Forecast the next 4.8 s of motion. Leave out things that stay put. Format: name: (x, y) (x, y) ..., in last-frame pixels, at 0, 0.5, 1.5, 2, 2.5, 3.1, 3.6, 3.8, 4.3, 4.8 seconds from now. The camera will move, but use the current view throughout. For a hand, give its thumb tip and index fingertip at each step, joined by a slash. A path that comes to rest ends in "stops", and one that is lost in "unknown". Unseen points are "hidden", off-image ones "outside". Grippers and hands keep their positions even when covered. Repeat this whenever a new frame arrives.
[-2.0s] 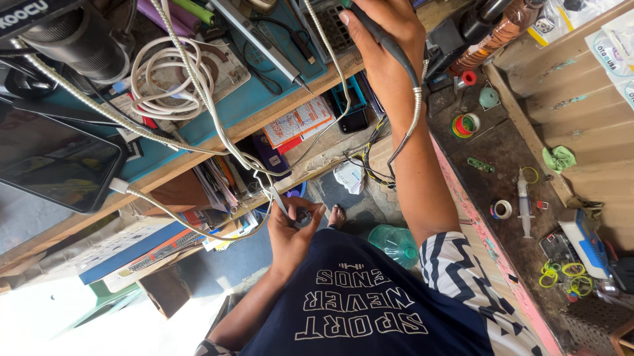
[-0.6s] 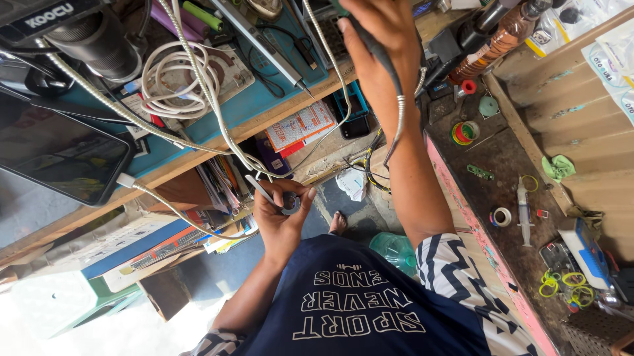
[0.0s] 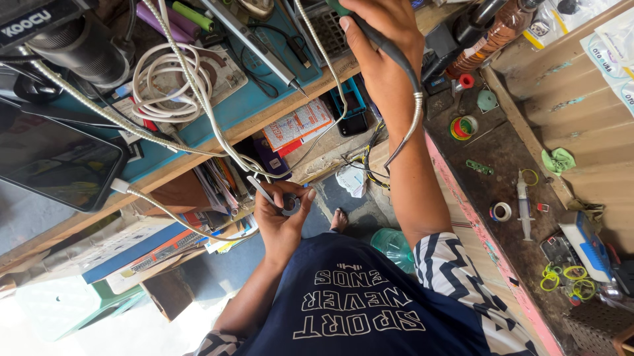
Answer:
green-handled soldering iron: (362, 25) (370, 20) (470, 157) (477, 213) (514, 222) (564, 231) (561, 225) (564, 224) (560, 214) (540, 224)
black and red solder wire spool: (289, 204) (291, 204) (308, 203) (319, 204) (346, 210) (423, 182) (426, 176) (428, 176) (438, 167) (436, 115)
metal tweezers: (262, 191) (262, 191) (283, 188) (296, 187) (325, 191) (417, 161) (421, 158) (423, 158) (434, 150) (439, 92)
left hand: (312, 195)/(282, 202) (313, 196)/(283, 202) (331, 199)/(301, 199) (340, 201)/(314, 199) (363, 207)/(342, 200) (438, 188)/(428, 177) (441, 181)/(432, 171) (443, 182)/(434, 172) (454, 173)/(445, 163) (437, 114)/(439, 91)
right hand: (345, 20)/(348, 3) (352, 15)/outside (497, 170)/(479, 154) (476, 232)/(479, 231) (518, 244)/(530, 232) (568, 247)/(572, 237) (566, 238)/(567, 230) (570, 236)/(572, 228) (564, 226)/(567, 219) (546, 233)/(545, 227)

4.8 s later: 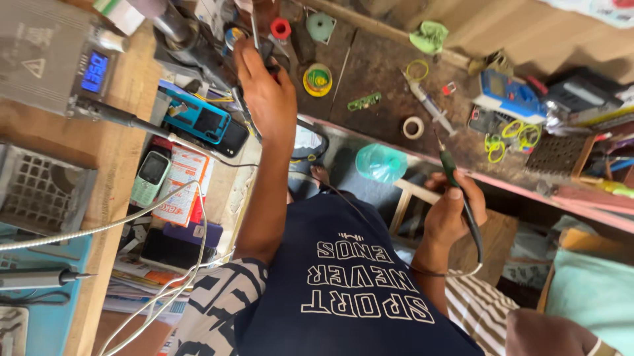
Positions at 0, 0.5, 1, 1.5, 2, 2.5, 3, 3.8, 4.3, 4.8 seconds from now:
green-handled soldering iron: (451, 174) (441, 164) (424, 172) (330, 173) (319, 190) (350, 196) (356, 174) (350, 250) (339, 234) (338, 233)
black and red solder wire spool: (272, 71) (268, 99) (264, 129) (276, 212) (262, 202) (259, 186) (263, 187) (269, 188) (276, 189) (279, 191)
metal tweezers: (255, 32) (222, 32) (235, 116) (255, 200) (242, 183) (240, 165) (290, 179) (259, 158) (267, 158) (271, 160)
small solder paste jar with blue and orange label: (235, 39) (232, 55) (269, 103) (306, 198) (290, 193) (316, 192) (320, 198) (299, 194) (305, 195) (308, 197)
left hand: (276, 65)/(251, 34) (251, 65)/(219, 41) (284, 114)/(262, 109) (305, 214)/(279, 197) (279, 200)/(268, 184) (273, 184)/(269, 164) (300, 193)/(317, 184) (283, 193)/(291, 170) (292, 193)/(298, 169) (295, 196)/(302, 172)
right hand: (457, 192)/(460, 171) (449, 183)/(451, 165) (419, 193)/(419, 172) (316, 211)/(320, 191) (288, 223)/(301, 206) (314, 204)/(326, 212) (318, 215)/(345, 200) (367, 276)/(362, 252) (345, 249)/(345, 236) (344, 247)/(343, 234)

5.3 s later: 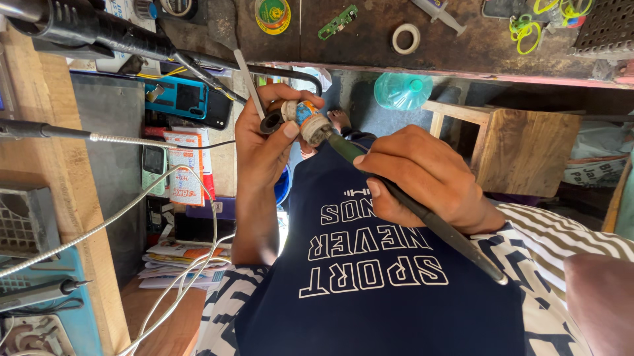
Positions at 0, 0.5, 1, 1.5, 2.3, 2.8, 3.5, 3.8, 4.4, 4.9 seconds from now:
green-handled soldering iron: (355, 156) (352, 150) (350, 151) (458, 121) (378, 71) (350, 47) (335, 49) outside outside (240, 115)
black and red solder wire spool: (271, 123) (275, 119) (273, 118) (267, 101) (272, 99) (275, 98) (276, 91) (253, 81) (225, 113) (213, 188)
metal tweezers: (250, 85) (253, 82) (251, 83) (246, 68) (287, 83) (253, 71) (255, 71) (227, 67) (203, 105) (193, 181)
small solder paste jar with blue and orange label: (311, 123) (313, 118) (311, 118) (302, 101) (331, 107) (307, 92) (303, 84) (303, 41) outside (255, 45)
left hand: (294, 121)/(295, 91) (298, 118)/(297, 89) (296, 117)/(296, 90) (285, 98)/(286, 74) (311, 100)/(322, 81) (294, 97)/(293, 69) (308, 92)/(291, 64) (279, 79)/(268, 56) (205, 117)/(224, 86) (252, 202)/(206, 151)
right hand: (366, 174)/(363, 158) (363, 168)/(360, 153) (361, 168)/(359, 154) (499, 126)/(471, 113) (334, 134)/(358, 109) (311, 109)/(336, 81) (311, 102)/(318, 81) (309, 60)/(326, 29) (292, 5)/outside (253, 171)/(256, 157)

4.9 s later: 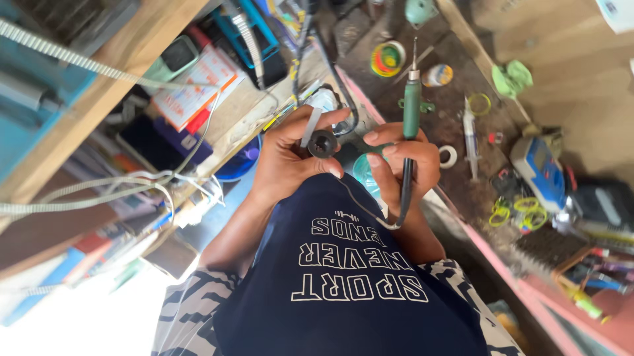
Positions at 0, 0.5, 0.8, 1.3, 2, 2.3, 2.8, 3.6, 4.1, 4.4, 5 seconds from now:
green-handled soldering iron: (411, 114) (239, 155) (176, 178) (161, 188) (190, 177) (185, 173) (190, 179) (197, 188) (224, 215) (220, 195) (196, 199)
black and red solder wire spool: (321, 144) (203, 203) (158, 236) (137, 251) (155, 240) (162, 243) (164, 242) (160, 250) (163, 245) stops
metal tweezers: (311, 127) (187, 193) (143, 224) (112, 236) (123, 232) (136, 239) (140, 237) (138, 250) (133, 242) (138, 239) (138, 241)
left hand: (344, 177)/(344, 114) (238, 222)/(211, 171) (195, 246)/(159, 212) (170, 256)/(152, 244) (181, 230)/(171, 231) (188, 233)/(177, 236) (190, 232)/(178, 236) (191, 237)/(172, 235) (191, 234)/(180, 236) (196, 234)/(185, 236) (200, 244)/(179, 235)
right hand: (370, 156)/(392, 148) (229, 213)/(247, 200) (188, 235)/(196, 219) (176, 234)/(187, 224) (197, 224)/(208, 214) (190, 224)/(200, 212) (197, 226)/(204, 220) (196, 228)/(208, 227) (203, 236)/(207, 248) (206, 235)/(219, 234) (198, 247)/(208, 235)

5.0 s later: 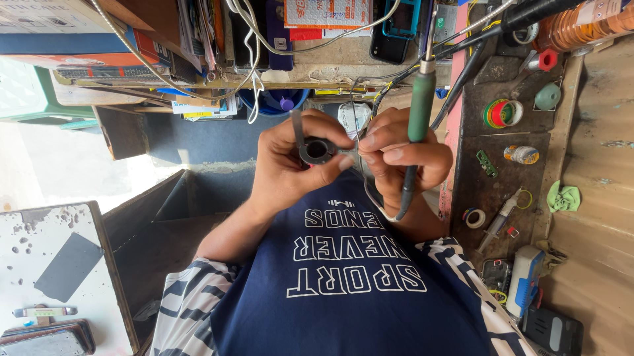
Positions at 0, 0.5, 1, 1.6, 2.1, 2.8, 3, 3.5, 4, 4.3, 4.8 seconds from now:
green-handled soldering iron: (419, 113) (417, 107) (442, 125) (399, 180) (391, 177) stops
black and red solder wire spool: (316, 150) (318, 158) (308, 147) (295, 151) (304, 163) (302, 161) (303, 162) stops
metal tweezers: (298, 132) (294, 154) (282, 127) (255, 142) (269, 167) stops
left hand: (347, 162)/(343, 144) (352, 157)/(347, 145) (340, 149)/(334, 146) (331, 140)/(321, 140) (340, 147)/(328, 142) (337, 148)/(326, 143) (339, 148)/(327, 143) (339, 149)/(327, 144) stops
right hand: (365, 157)/(396, 148) (367, 154)/(399, 150) (382, 157)/(415, 157) (417, 215)/(415, 181) (407, 203)/(410, 176) (402, 203)/(403, 181) (403, 204)/(405, 180) (405, 208)/(404, 182) stops

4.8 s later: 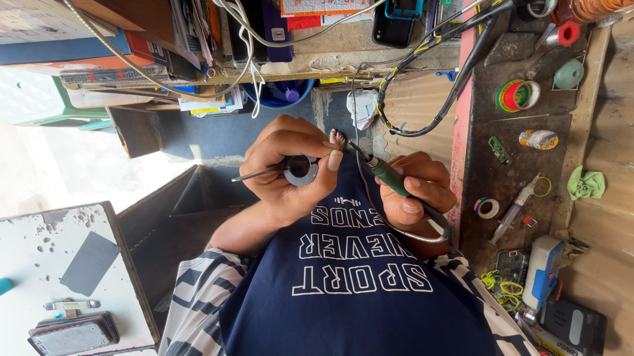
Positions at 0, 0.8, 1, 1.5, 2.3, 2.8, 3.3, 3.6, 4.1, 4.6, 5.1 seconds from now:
green-handled soldering iron: (392, 179) (394, 181) (417, 173) (453, 167) outside (576, 195) (580, 230) (549, 203) (517, 176) (515, 160) (531, 162)
black and red solder wire spool: (300, 169) (298, 170) (296, 168) (291, 150) (247, 132) (293, 129) (400, 143) (448, 148) (469, 149) (479, 151) (480, 142)
metal tweezers: (259, 174) (256, 174) (254, 169) (249, 135) (218, 121) (271, 109) (372, 134) (414, 145) (467, 158) (483, 163) (478, 147)
left hand: (338, 153)/(324, 149) (334, 153)/(322, 151) (332, 155)/(321, 152) (325, 149)/(317, 142) (270, 126)/(266, 127) (319, 126)/(314, 124) (422, 147)/(420, 144) (467, 150)/(469, 143) (474, 148)/(483, 138) (483, 146)/(490, 139) (488, 146)/(495, 135)
right hand: (413, 210)/(410, 180) (416, 210)/(414, 180) (434, 203)/(436, 176) (451, 193)/(470, 172) outside (597, 214)/(599, 203) (596, 256)/(595, 232) (544, 211)/(549, 204) (498, 176)/(508, 171) (493, 160)/(505, 151) (504, 161)/(519, 154)

